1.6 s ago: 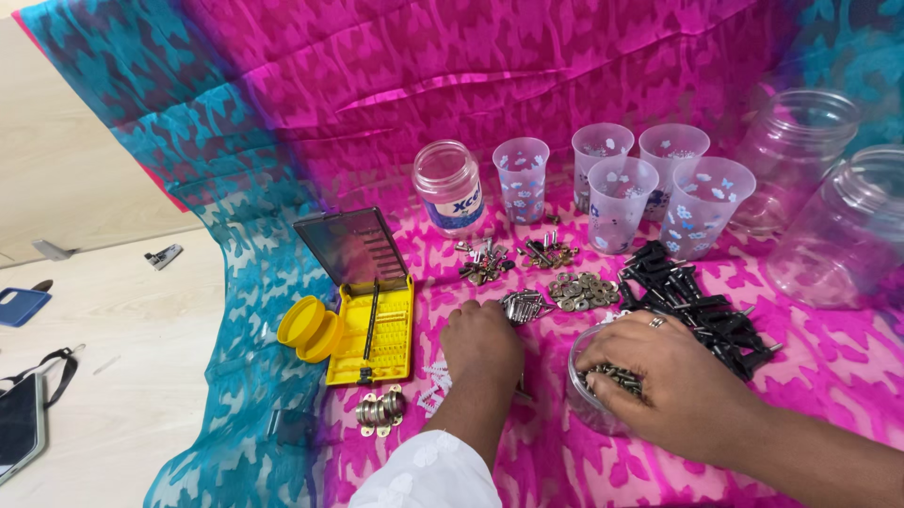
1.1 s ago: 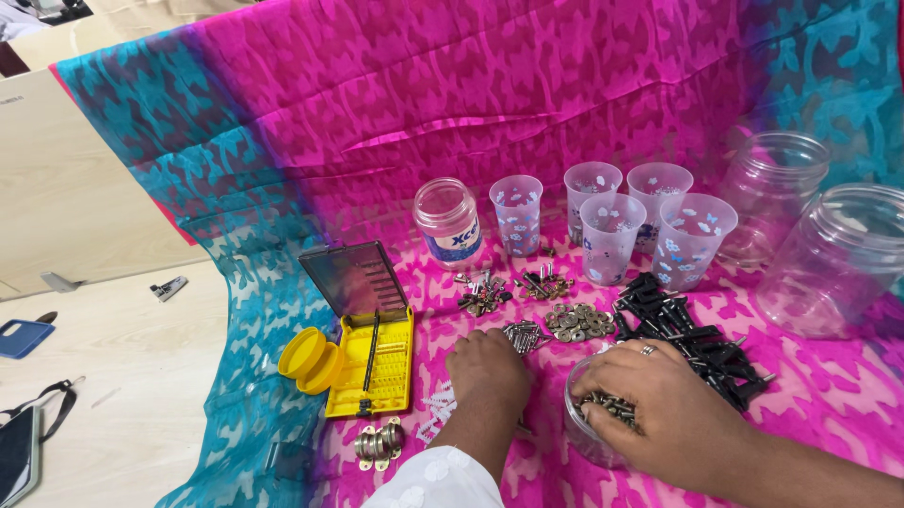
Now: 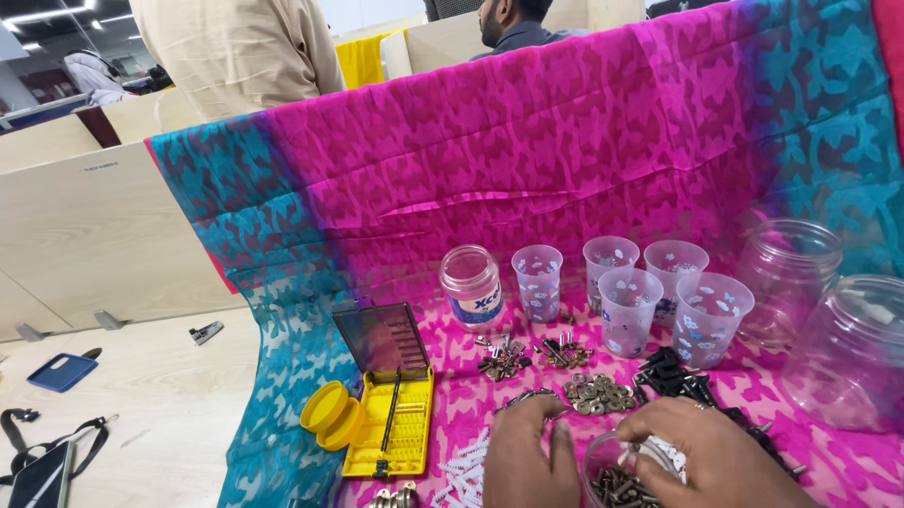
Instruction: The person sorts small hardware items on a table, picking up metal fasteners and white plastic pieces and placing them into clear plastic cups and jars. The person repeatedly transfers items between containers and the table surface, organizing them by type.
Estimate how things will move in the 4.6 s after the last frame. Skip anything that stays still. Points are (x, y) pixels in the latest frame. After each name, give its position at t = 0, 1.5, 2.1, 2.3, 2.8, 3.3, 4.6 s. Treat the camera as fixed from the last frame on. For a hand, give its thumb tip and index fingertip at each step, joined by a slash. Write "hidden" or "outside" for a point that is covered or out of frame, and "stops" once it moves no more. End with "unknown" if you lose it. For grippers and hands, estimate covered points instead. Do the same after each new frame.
short clear jar of screws: (629, 477) (621, 466) outside outside outside outside outside
small bunch of metal screws: hidden hidden hidden hidden (598, 465) (646, 427) hidden
left hand: (558, 424)/(555, 403) (569, 499)/(560, 476) (509, 476)/(511, 452) (498, 436)/(501, 423) (590, 452)/(590, 439) (556, 482)/(550, 469) outside
right hand: (639, 468)/(621, 436) (594, 505)/(583, 399) (597, 497)/(600, 395) outside/(595, 413) (608, 475)/(590, 438) (645, 446)/(636, 409) outside/(614, 464)

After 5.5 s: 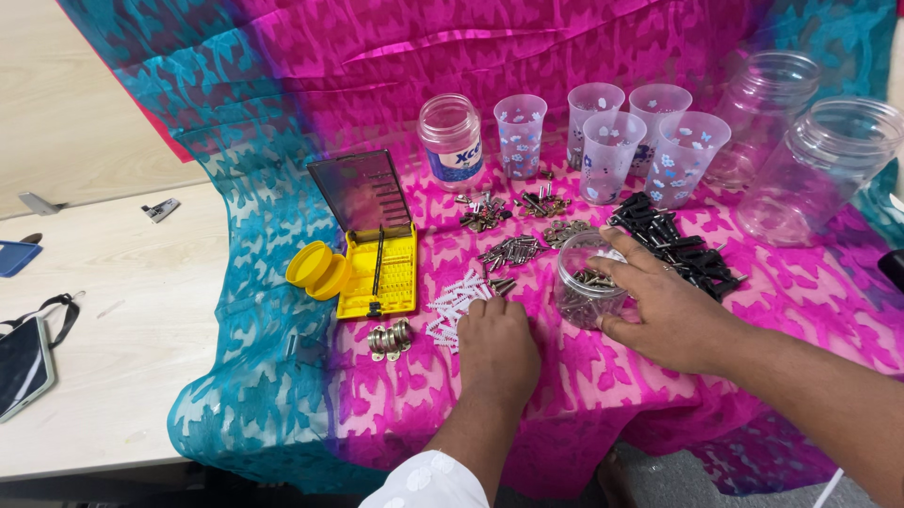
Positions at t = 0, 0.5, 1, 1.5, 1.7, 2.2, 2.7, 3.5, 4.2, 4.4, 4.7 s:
left hand: (517, 329)/(517, 317) (557, 250)/(554, 234) (491, 327)/(490, 317) (495, 318)/(494, 309) (500, 318)/(493, 304) (500, 312)/(498, 297) (594, 264)/(592, 241) (501, 298)/(503, 291) (526, 298)/(520, 283) (527, 302)/(523, 293) (517, 307)/(513, 291)
right hand: (604, 324)/(589, 259) (608, 247)/(602, 237) (591, 321)/(579, 267) (593, 326)/(579, 269) (596, 328)/(579, 269) (597, 330)/(577, 270) (593, 298)/(601, 210) (572, 315)/(569, 238) stops

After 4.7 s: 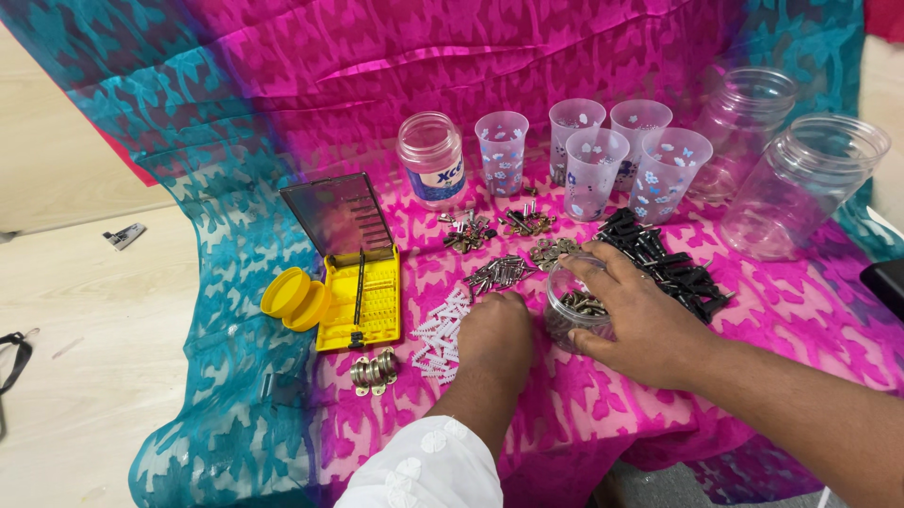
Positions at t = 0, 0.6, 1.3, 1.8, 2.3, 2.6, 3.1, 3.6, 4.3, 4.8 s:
short clear jar of screws: (576, 303) (579, 302) (595, 309) (595, 309) (595, 309) (595, 309) (579, 305) (585, 312) (819, 276) (829, 274)
few loose metal screws: hidden (502, 280) (567, 248) (590, 252) (611, 245) (592, 266) hidden hidden hidden hidden
left hand: (508, 328)/(503, 311) (505, 292)/(498, 287) (568, 249)/(565, 248) (592, 258)/(589, 255) (545, 248)/(539, 242) (592, 279)/(581, 262) (552, 396)/(536, 358) (554, 404)/(539, 369) (590, 409)/(570, 356) (587, 405)/(570, 357)
right hand: (574, 339)/(563, 255) (572, 340)/(564, 253) (595, 284)/(590, 256) (606, 254)/(591, 248) (621, 253)/(614, 243) (610, 274)/(599, 264) (578, 338)/(596, 218) (582, 337)/(601, 229) (791, 268)/(822, 276) (676, 194)/(684, 148)

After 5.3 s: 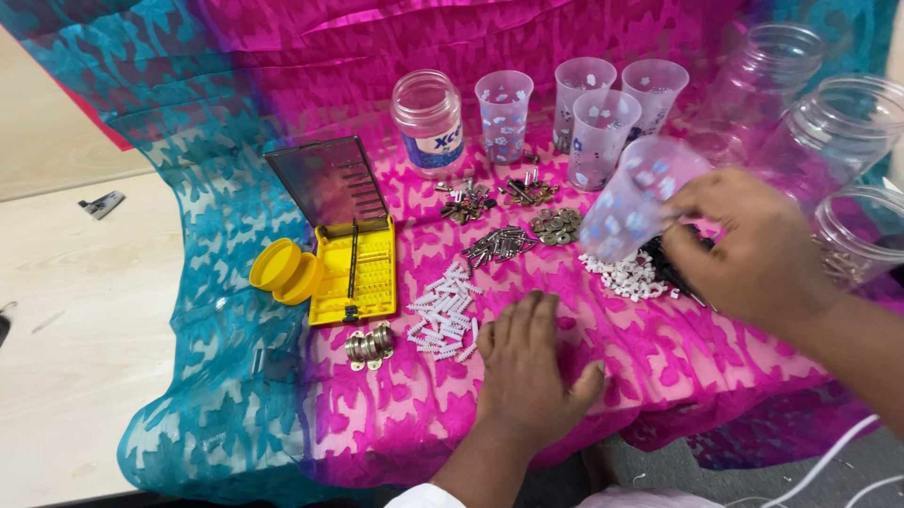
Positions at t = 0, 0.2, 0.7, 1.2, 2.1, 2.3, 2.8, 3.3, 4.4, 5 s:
frosted cup with blue flower print: (640, 198) (576, 289) (576, 284) (679, 161) (662, 176) stops
tall clear plastic jar: (823, 147) (823, 147) (823, 147) (823, 147) (809, 127) (830, 65) (591, 268) (584, 278) (622, 294) (625, 290)
black plastic-handled fastener: hidden hidden hidden hidden hidden hidden hidden (699, 279) (680, 289) (695, 271)
left hand: (594, 369)/(545, 293) (595, 333)/(526, 270) (593, 338)/(529, 280) (605, 350)/(548, 285) (594, 346)/(559, 296) (598, 345)/(559, 288) (616, 328)/(510, 260) (607, 341)/(510, 275) (592, 339)/(525, 270) (590, 339)/(524, 273)
right hand: (672, 228)/(676, 212) (611, 325)/(599, 296) (651, 321)/(650, 238) (672, 206)/(687, 181) (785, 137)/(813, 99) (801, 93)/(829, 49) (676, 251)/(664, 217) (713, 298)/(720, 274) (692, 303)/(682, 283) (702, 280)/(686, 257)

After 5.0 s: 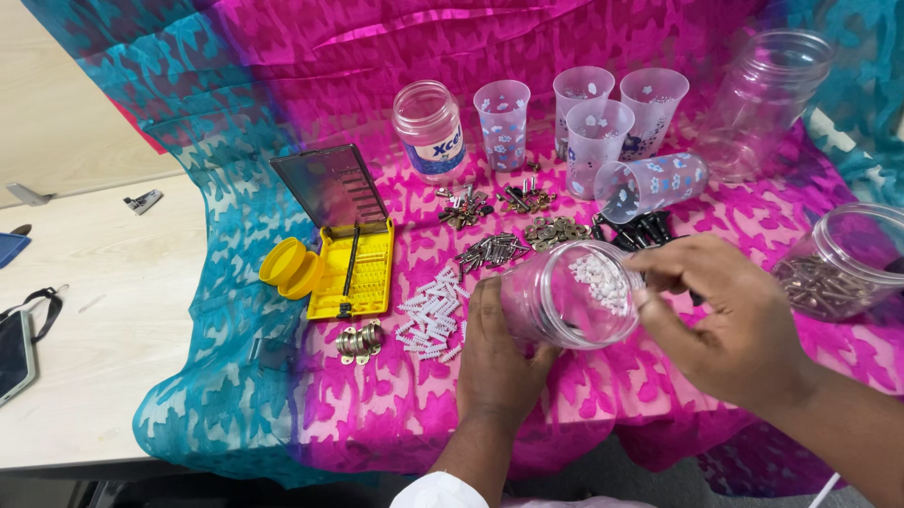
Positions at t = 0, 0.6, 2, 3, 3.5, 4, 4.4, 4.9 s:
tall clear plastic jar: (569, 296) (571, 289) (566, 278) stops
black plastic-handled fastener: hidden hidden (696, 282) (628, 230) hidden hidden hidden hidden
black plastic-handled fastener: hidden hidden hidden hidden hidden (694, 278) (667, 224) hidden
right hand: (644, 291)/(630, 267) (676, 263)/(695, 238) (698, 296)/(688, 270) (655, 236)/(645, 222) (689, 240)/(685, 218) (700, 286)/(693, 269) (668, 250)/(655, 198) (615, 269)/(614, 236)

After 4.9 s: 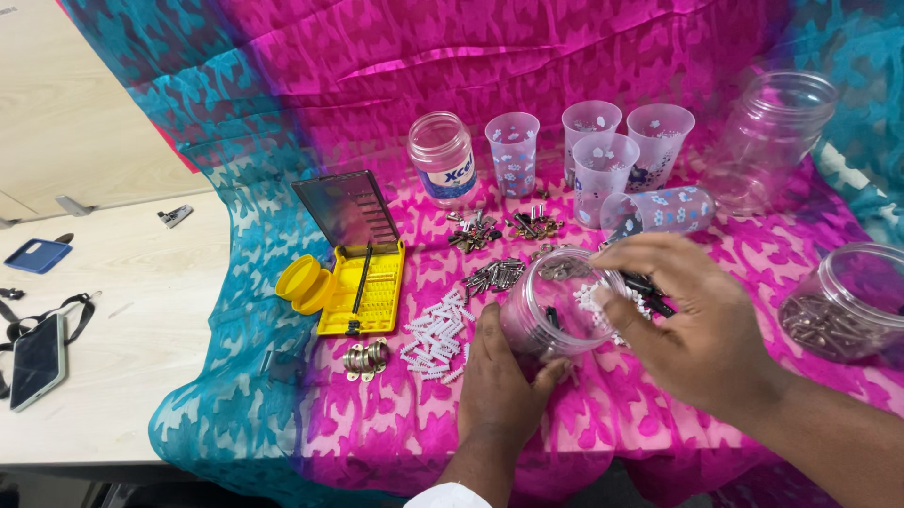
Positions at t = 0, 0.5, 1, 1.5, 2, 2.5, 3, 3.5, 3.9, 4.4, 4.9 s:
black plastic-handled fastener: hidden (672, 308) (669, 251) hidden hidden hidden hidden hidden hidden hidden hidden
black plastic-handled fastener: hidden hidden hidden hidden (686, 274) (685, 276) (611, 274) hidden hidden hidden hidden
black plastic-handled fastener: hidden hidden hidden hidden hidden hidden hidden (683, 280) (676, 304) (681, 302) (628, 283)
left hand: (565, 366)/(488, 304) (565, 366)/(488, 304) (567, 368)/(487, 305) (565, 366)/(489, 303) (562, 364)/(488, 305) (563, 364)/(487, 304) (563, 366)/(487, 305) (560, 369)/(486, 305) (556, 366)/(485, 301) (551, 374)/(488, 306) (539, 377)/(483, 306)
right hand: (604, 298)/(603, 267) (667, 323)/(668, 304) (662, 275)/(656, 233) (621, 295)/(610, 267) (686, 315)/(676, 301) (694, 307)/(681, 284) (637, 284)/(631, 261) (676, 295)/(672, 261) (678, 319)/(683, 294) (685, 318)/(689, 283) (630, 303)/(659, 274)

